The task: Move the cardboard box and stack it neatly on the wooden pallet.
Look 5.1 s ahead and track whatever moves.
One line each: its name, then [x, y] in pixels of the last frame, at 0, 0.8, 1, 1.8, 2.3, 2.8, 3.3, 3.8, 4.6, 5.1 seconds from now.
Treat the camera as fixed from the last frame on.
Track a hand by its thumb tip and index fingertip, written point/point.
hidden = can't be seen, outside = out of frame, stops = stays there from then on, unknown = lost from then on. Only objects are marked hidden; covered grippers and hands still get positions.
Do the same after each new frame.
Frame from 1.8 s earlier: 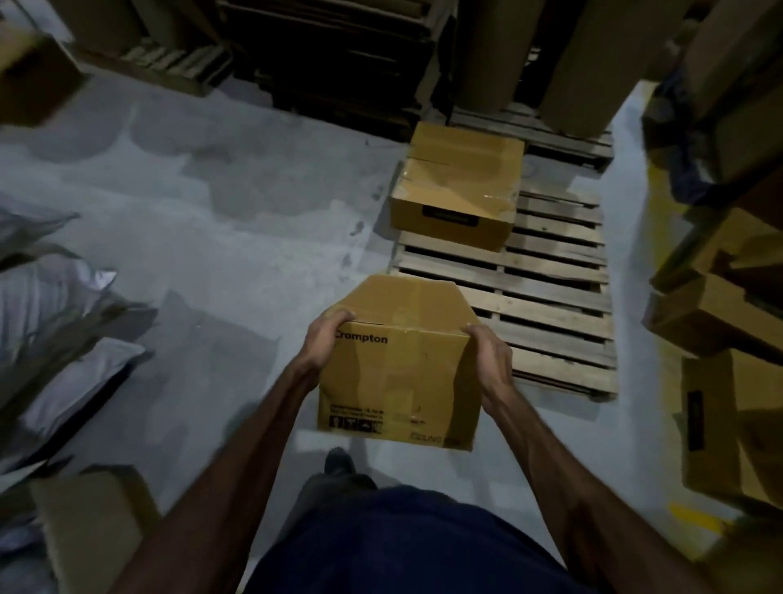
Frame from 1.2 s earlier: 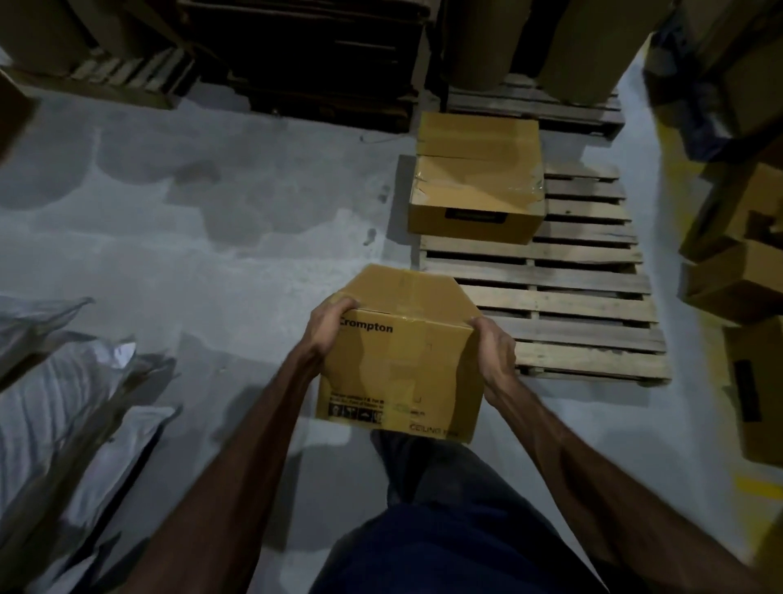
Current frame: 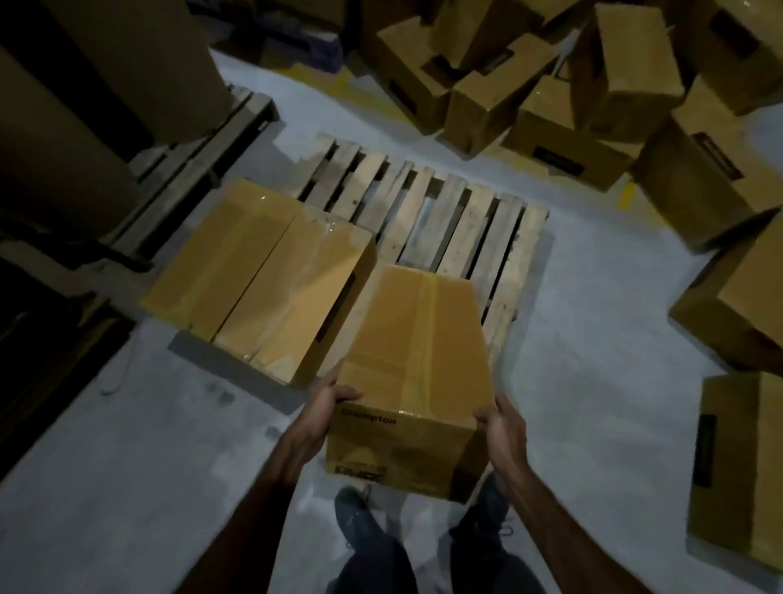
brown taped Crompton cardboard box: [414, 374] [396, 354] [397, 337] [383, 325] [384, 324] [384, 322] [386, 321] [385, 322] [380, 323] [367, 327]
left hand: [359, 393]/[355, 356] [338, 409]/[336, 383] [340, 389]/[340, 367] [330, 397]/[317, 376] [343, 397]/[319, 384] [336, 391]/[311, 378] [334, 392]/[303, 380] [332, 396]/[302, 382] [348, 402]/[330, 396] [419, 460]/[396, 442]
right hand: [480, 417]/[473, 397] [402, 413]/[418, 397] [408, 400]/[415, 382] [396, 394]/[409, 366] [395, 391]/[414, 363] [392, 392]/[405, 362] [392, 392]/[406, 361] [390, 391]/[405, 359] [404, 389]/[420, 363] [480, 434]/[482, 402]

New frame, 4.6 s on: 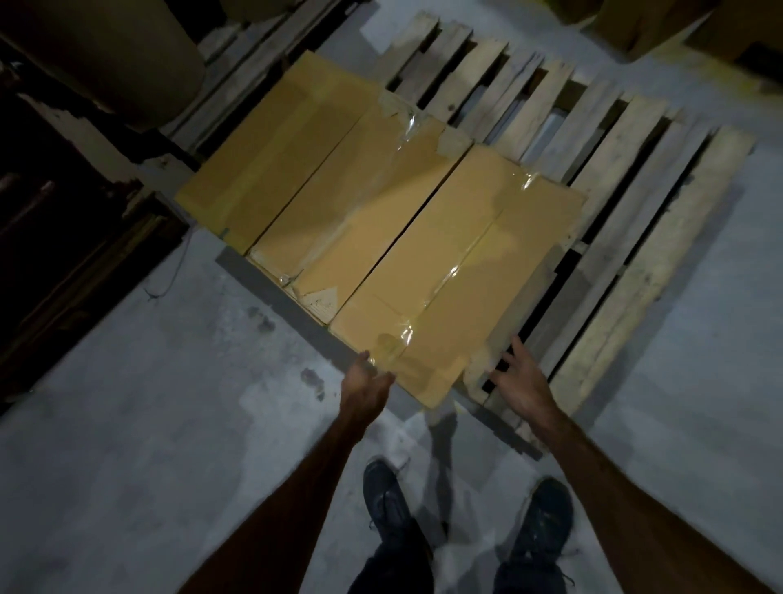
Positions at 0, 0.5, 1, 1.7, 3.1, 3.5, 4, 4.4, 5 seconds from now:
brown taped Crompton cardboard box: [456, 272] [438, 268] stops
left hand: [399, 368]/[376, 353] [537, 563]/[481, 488] outside unknown
right hand: [483, 367]/[514, 335] [685, 528]/[682, 448] outside unknown

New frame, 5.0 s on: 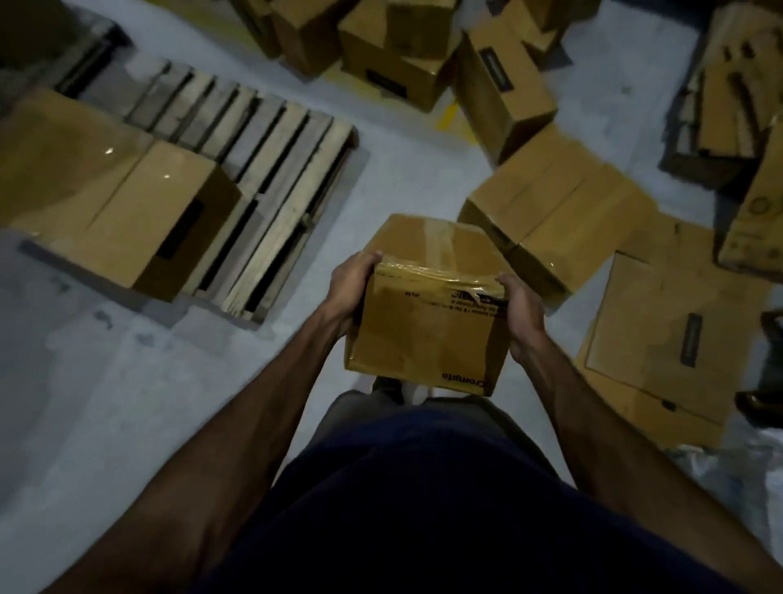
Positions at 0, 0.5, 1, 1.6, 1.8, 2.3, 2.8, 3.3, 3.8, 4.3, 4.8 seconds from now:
brown taped Crompton cardboard box: [431, 300] [334, 322] [232, 418] [168, 356] [167, 320] [169, 230] [192, 225] [207, 237] [212, 241] [204, 235] [201, 234]
left hand: [381, 254]/[387, 270] [250, 319]/[269, 325] [107, 440]/[141, 433] [38, 333]/[76, 339] [62, 284]/[87, 294] [95, 204]/[101, 198] [128, 255]/[140, 240] [146, 281]/[157, 281] [158, 293]/[148, 292] [145, 291]/[137, 280] [146, 286]/[138, 281]
right hand: [498, 272]/[487, 282] [376, 263]/[375, 268] [231, 343]/[249, 349] [174, 288]/[198, 300] [184, 251]/[200, 266] [197, 211]/[223, 221] [197, 279]/[215, 264] [201, 294]/[218, 290] [220, 287]/[240, 279] [215, 289]/[227, 286] [213, 290]/[221, 283]

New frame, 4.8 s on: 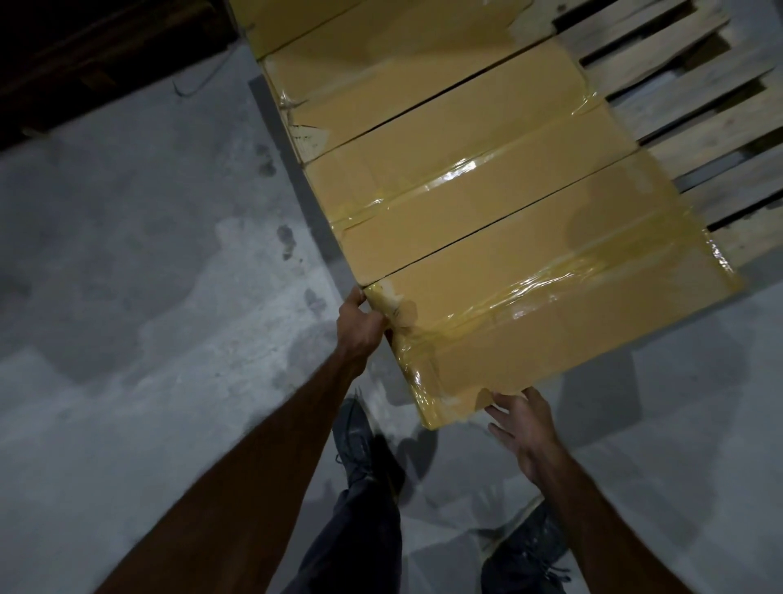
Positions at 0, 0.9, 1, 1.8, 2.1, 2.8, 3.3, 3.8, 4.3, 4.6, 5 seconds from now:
left hand: [393, 312]/[386, 293] [469, 340]/[454, 287] [490, 319]/[480, 266] [495, 299]/[476, 234] [496, 302]/[475, 234] [425, 213]/[405, 189] [397, 168]/[372, 115] [401, 162]/[375, 118] [401, 185]/[385, 139] [430, 213]/[411, 160] [663, 417]/[546, 283]
right hand: [490, 398]/[504, 384] [618, 374]/[632, 360] [633, 363]/[650, 351] [599, 337]/[615, 345] [599, 343]/[614, 346] [521, 288]/[543, 243] [429, 267]/[465, 208] [431, 268]/[463, 215] [443, 253]/[469, 208] [506, 258]/[526, 220] outside

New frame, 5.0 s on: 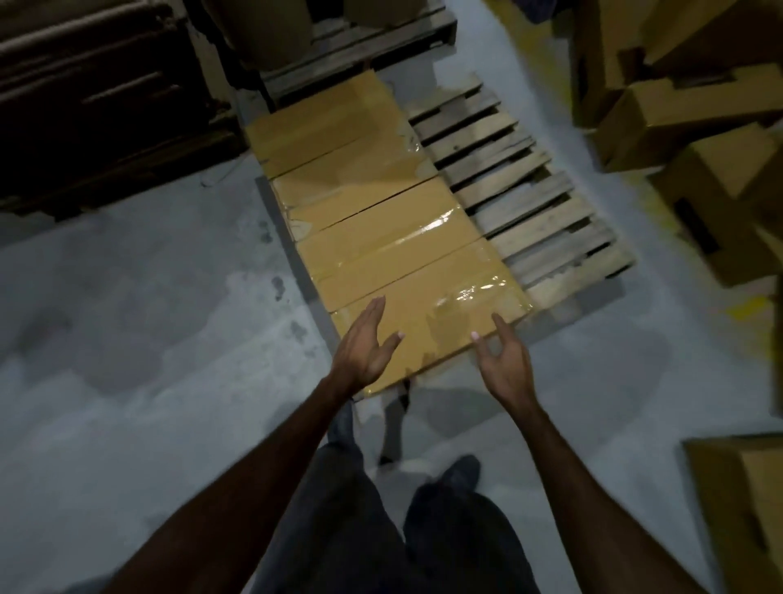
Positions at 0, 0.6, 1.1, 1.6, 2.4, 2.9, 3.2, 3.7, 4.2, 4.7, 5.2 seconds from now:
brown Crompton ceiling fan box: [738, 502] [738, 502] [738, 502] [738, 502] [738, 502] [738, 502] outside outside outside outside outside
left hand: [400, 330]/[378, 298] [538, 465]/[521, 399] outside/[670, 531] outside outside outside [776, 481]/[760, 467] outside outside outside outside
right hand: [473, 335]/[494, 319] [643, 514]/[676, 491] outside outside outside outside [775, 552]/[755, 552] outside outside outside outside

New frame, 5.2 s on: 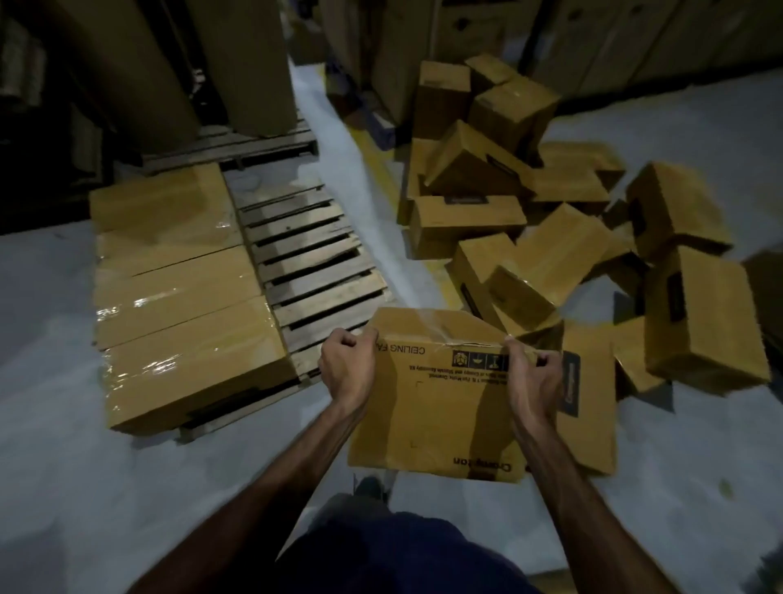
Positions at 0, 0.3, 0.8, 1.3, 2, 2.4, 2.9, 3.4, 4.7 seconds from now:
brown Crompton ceiling fan box: [440, 394] [428, 356] [449, 286] [440, 233] [410, 164] [379, 147] [361, 129] [340, 120] [305, 201]
left hand: [370, 327]/[361, 348] [342, 302]/[337, 318] [398, 234]/[400, 244] [403, 180]/[409, 190] [371, 115]/[376, 123] [346, 98]/[353, 103] [331, 82]/[338, 82] [305, 78]/[312, 85] [346, 170]/[339, 179]
right hand: [514, 341]/[524, 352] [470, 277]/[483, 290] [488, 193]/[496, 202] [476, 141]/[482, 149] [422, 79]/[429, 85] [380, 65]/[385, 74] [359, 50]/[366, 54] [328, 42]/[335, 47] [327, 143]/[327, 142]

